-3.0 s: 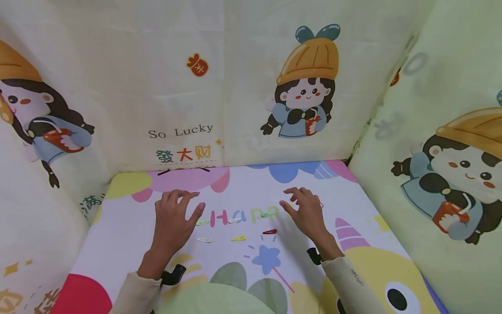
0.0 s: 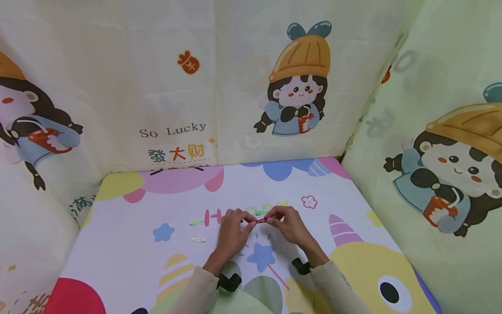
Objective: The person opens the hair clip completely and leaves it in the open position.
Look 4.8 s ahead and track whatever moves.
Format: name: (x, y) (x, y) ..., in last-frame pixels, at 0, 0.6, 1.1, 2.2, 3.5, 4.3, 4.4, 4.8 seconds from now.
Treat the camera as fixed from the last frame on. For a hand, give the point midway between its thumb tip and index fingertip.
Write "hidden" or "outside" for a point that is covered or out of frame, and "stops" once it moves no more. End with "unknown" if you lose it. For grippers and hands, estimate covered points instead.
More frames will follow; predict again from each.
red hair clip: (261, 221) (262, 219) (261, 219) (263, 219) (265, 224) (265, 229) stops
left hand: (255, 224) (255, 222) (255, 222) (257, 221) (264, 227) (264, 231) stops
right hand: (265, 222) (264, 220) (265, 219) (266, 220) (268, 225) (268, 231) stops

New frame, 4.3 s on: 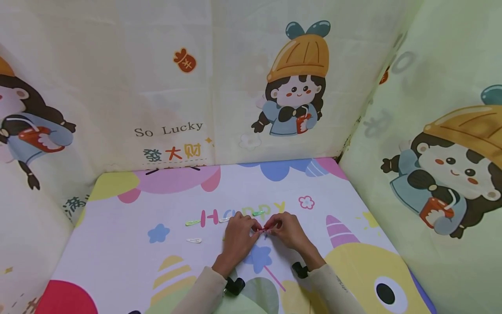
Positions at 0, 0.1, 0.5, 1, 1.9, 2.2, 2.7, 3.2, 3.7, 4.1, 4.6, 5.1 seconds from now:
left hand: (261, 232) (261, 233) (261, 234) (260, 234) (255, 217) (254, 216) (255, 216) (254, 216) (255, 215) (255, 210) stops
right hand: (265, 232) (265, 233) (265, 234) (265, 233) (267, 215) (266, 214) (264, 214) (264, 215) (264, 214) (264, 211) stops

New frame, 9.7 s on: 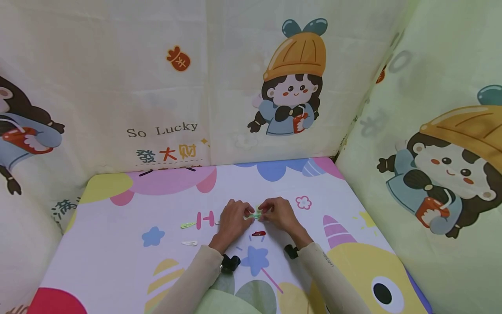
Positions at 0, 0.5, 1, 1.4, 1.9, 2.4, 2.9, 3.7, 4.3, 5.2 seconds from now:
white hair clip: hidden hidden hidden (225, 220) (225, 220) (223, 220) (223, 220) (224, 213) stops
left hand: (253, 217) (246, 214) (234, 214) (224, 215) (216, 218) (216, 221) (216, 222) (217, 217) (217, 212) (218, 210)
right hand: (259, 215) (252, 212) (245, 212) (239, 213) (230, 216) (227, 219) (226, 221) (227, 215) stops

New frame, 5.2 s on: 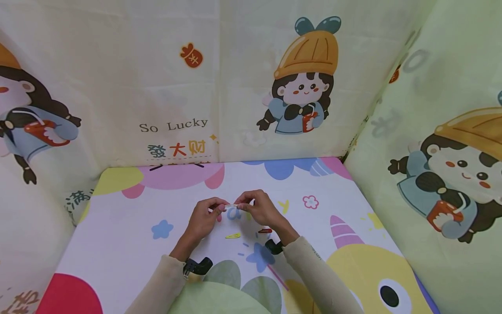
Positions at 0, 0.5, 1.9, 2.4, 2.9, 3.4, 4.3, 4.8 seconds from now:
left hand: (226, 207) (226, 208) (229, 212) (229, 212) (229, 214) stops

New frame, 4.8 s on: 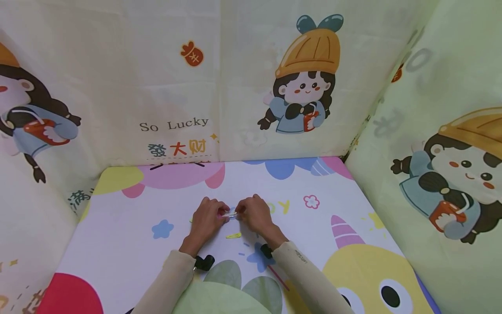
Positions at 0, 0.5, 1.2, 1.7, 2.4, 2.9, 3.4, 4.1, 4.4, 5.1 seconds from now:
yellow hair clip: (234, 235) (234, 235) (234, 235) (234, 235) (234, 234) (233, 231) (234, 222) (233, 216) stops
left hand: (227, 216) (225, 217) (227, 229) (227, 235) (226, 239) (226, 236) (227, 226) (226, 220) stops
right hand: (236, 216) (240, 215) (240, 227) (238, 233) (238, 236) (237, 233) (237, 224) (236, 218) stops

